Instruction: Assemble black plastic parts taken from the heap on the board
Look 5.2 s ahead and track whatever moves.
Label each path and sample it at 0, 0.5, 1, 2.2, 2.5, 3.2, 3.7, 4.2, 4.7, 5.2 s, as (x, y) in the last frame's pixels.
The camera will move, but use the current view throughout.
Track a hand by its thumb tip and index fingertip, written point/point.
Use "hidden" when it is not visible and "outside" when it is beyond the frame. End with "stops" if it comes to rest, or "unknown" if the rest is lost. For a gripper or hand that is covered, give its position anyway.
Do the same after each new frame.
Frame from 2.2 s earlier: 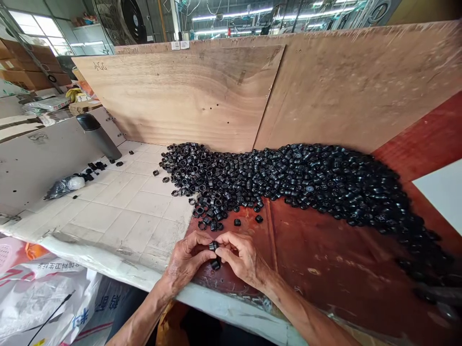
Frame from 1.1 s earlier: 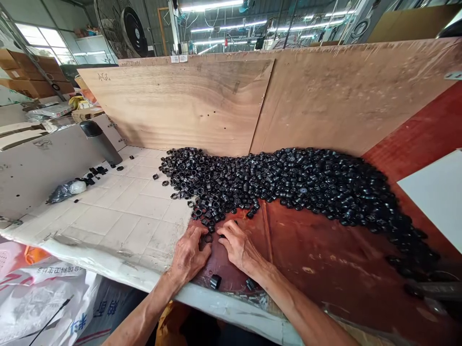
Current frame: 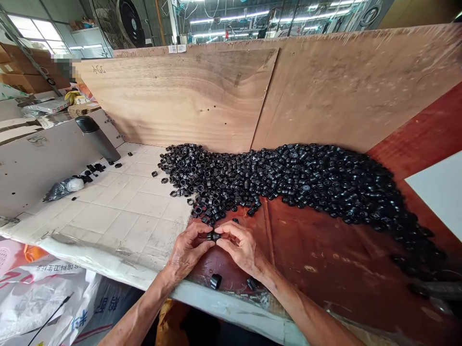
black plastic ring housing: (209, 235) (209, 236) (211, 235) (214, 238) (214, 238) (213, 238) (213, 236) (237, 284) stops
black plastic cap insert: hidden hidden hidden hidden hidden (235, 221) (235, 221) (235, 221) (228, 230) (225, 234)
left hand: (211, 242)/(211, 232) (210, 242)/(209, 233) (213, 243)/(210, 235) (214, 245)/(215, 237) (213, 244)/(213, 238) (215, 246)/(212, 236) (213, 244)/(210, 236) (217, 246)/(211, 246) (209, 234)/(213, 228) (201, 229)/(206, 218)
right hand: (220, 240)/(215, 235) (224, 243)/(219, 236) (220, 239)/(223, 238) (217, 240)/(213, 238) (220, 238)/(215, 237) (220, 237)/(223, 250) (217, 241)/(220, 245) (229, 234)/(231, 236) (227, 234)/(222, 232) (219, 245)/(206, 235)

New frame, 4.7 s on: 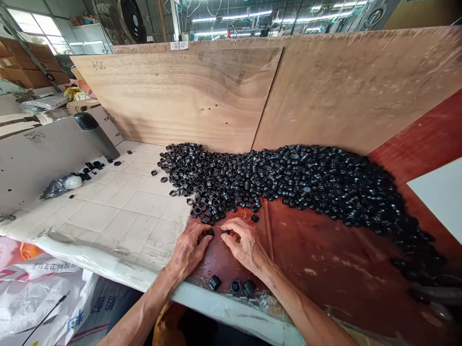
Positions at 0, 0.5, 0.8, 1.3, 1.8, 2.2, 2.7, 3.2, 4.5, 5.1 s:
black plastic ring housing: (208, 233) (205, 225) (208, 228) (208, 231) (207, 232) (210, 234) (213, 236) (215, 238) (214, 238) (209, 249)
left hand: (208, 235)/(213, 229) (200, 229)/(206, 218) (207, 232)/(208, 226) (211, 238)/(208, 229) (212, 240)/(207, 232) (212, 242)/(212, 228) (214, 243)/(212, 233) (216, 244)/(214, 236) (215, 244)/(214, 239) (220, 258)/(219, 258)
right hand: (226, 235)/(221, 233) (219, 246)/(205, 236) (223, 240)/(215, 234) (222, 237)/(218, 231) (222, 240)/(221, 232) (220, 239)/(218, 232) (219, 238)/(217, 236) (219, 240)/(217, 239) (219, 241)/(219, 245) (218, 244)/(226, 248)

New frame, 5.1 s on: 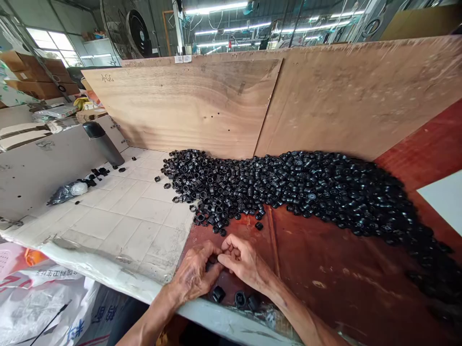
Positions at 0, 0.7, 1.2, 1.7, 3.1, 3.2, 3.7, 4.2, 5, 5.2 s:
black plastic ring housing: (213, 259) (229, 291) stops
left hand: (224, 268)/(223, 268) (206, 208)/(199, 199) (214, 256)/(208, 241) (215, 256)/(214, 245) (218, 257)/(216, 246) (217, 257)/(216, 246) (217, 256)/(214, 246) (216, 257)/(215, 246) (216, 259)/(215, 250) (217, 259)/(215, 251)
right hand: (222, 253)/(230, 258) (232, 241)/(230, 232) (230, 244)/(226, 240) (227, 252)/(221, 247) (223, 250)/(219, 243) (223, 253)/(220, 250) (219, 256)/(225, 262) (220, 254)/(226, 261) (220, 258)/(220, 260) (220, 256)/(220, 256)

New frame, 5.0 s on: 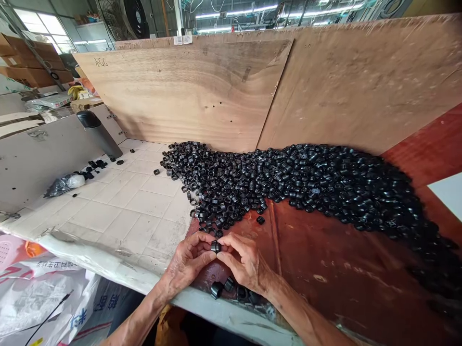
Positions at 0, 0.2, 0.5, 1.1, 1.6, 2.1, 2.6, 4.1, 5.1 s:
black plastic ring housing: (216, 247) (215, 247) (217, 254) (224, 277) stops
black plastic ring housing: hidden hidden hidden (208, 238) (212, 245) (213, 244) (216, 246) (218, 248) (218, 249)
left hand: (217, 253)/(215, 243) (217, 253)/(215, 245) (215, 257)/(220, 252) (214, 246)/(214, 238) (211, 246)/(212, 242) (212, 249)/(211, 237) (215, 250)/(213, 239) (217, 250)/(216, 244) (218, 251)/(218, 245)
right hand: (220, 252)/(220, 254) (220, 251)/(220, 250) (218, 250)/(223, 258) (227, 242)/(221, 237) (226, 246)/(219, 240) (222, 246)/(220, 239) (222, 246)/(220, 244) (222, 243)/(220, 244) (222, 241)/(218, 238)

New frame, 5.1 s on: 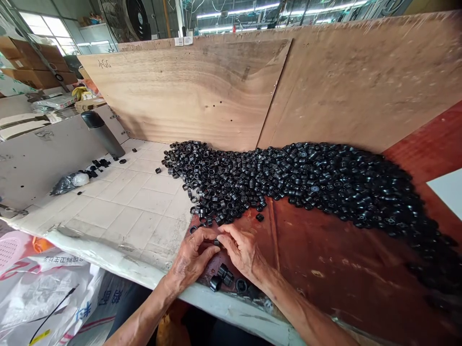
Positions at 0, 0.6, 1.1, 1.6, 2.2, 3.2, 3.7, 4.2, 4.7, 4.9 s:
black plastic ring housing: (217, 242) (213, 236) (213, 237) (215, 239) (210, 256) stops
black plastic ring housing: hidden hidden hidden hidden (194, 230) (214, 236) (216, 237) (216, 238) stops
left hand: (217, 246)/(218, 241) (215, 243)/(215, 238) (216, 244)/(216, 239) (218, 245)/(216, 240) (202, 234)/(194, 236) (216, 242)/(213, 233) (217, 244)/(214, 236) (217, 243)/(215, 237) stops
right hand: (221, 237)/(218, 234) (220, 239)/(227, 253) (221, 239)/(224, 248) (221, 244)/(220, 244) (231, 234)/(227, 225) (224, 242)/(214, 234) (222, 240)/(218, 235) (221, 241)/(220, 240) (221, 241)/(218, 235) (221, 238)/(219, 233)

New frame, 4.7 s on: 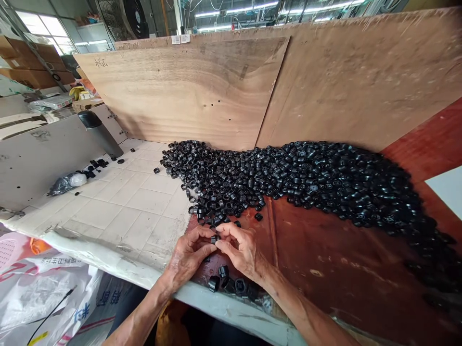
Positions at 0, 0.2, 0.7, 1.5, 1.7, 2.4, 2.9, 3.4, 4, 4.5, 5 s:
black plastic ring housing: (214, 239) (214, 241) (212, 237) (213, 237) (216, 240) (213, 238) (221, 253) (222, 260) stops
black plastic cap insert: (238, 224) (238, 224) (238, 224) (238, 224) (238, 224) (238, 224) (238, 224) (229, 232) (219, 236) hidden hidden
left hand: (215, 245)/(213, 238) (216, 245)/(214, 239) (213, 243)/(212, 236) (214, 243)/(213, 235) (215, 244)/(214, 236) (215, 244)/(212, 237) (219, 254)/(219, 253) (209, 238)/(214, 228) (214, 241)/(214, 234) stops
right hand: (219, 241)/(216, 236) (219, 239)/(217, 233) (218, 238)/(227, 252) (220, 238)/(219, 241) (222, 237)/(221, 243) (220, 242)/(218, 242) (220, 240)/(227, 252) (227, 235)/(225, 231) (222, 240)/(217, 235) (220, 240)/(216, 235) (220, 237)/(214, 236)

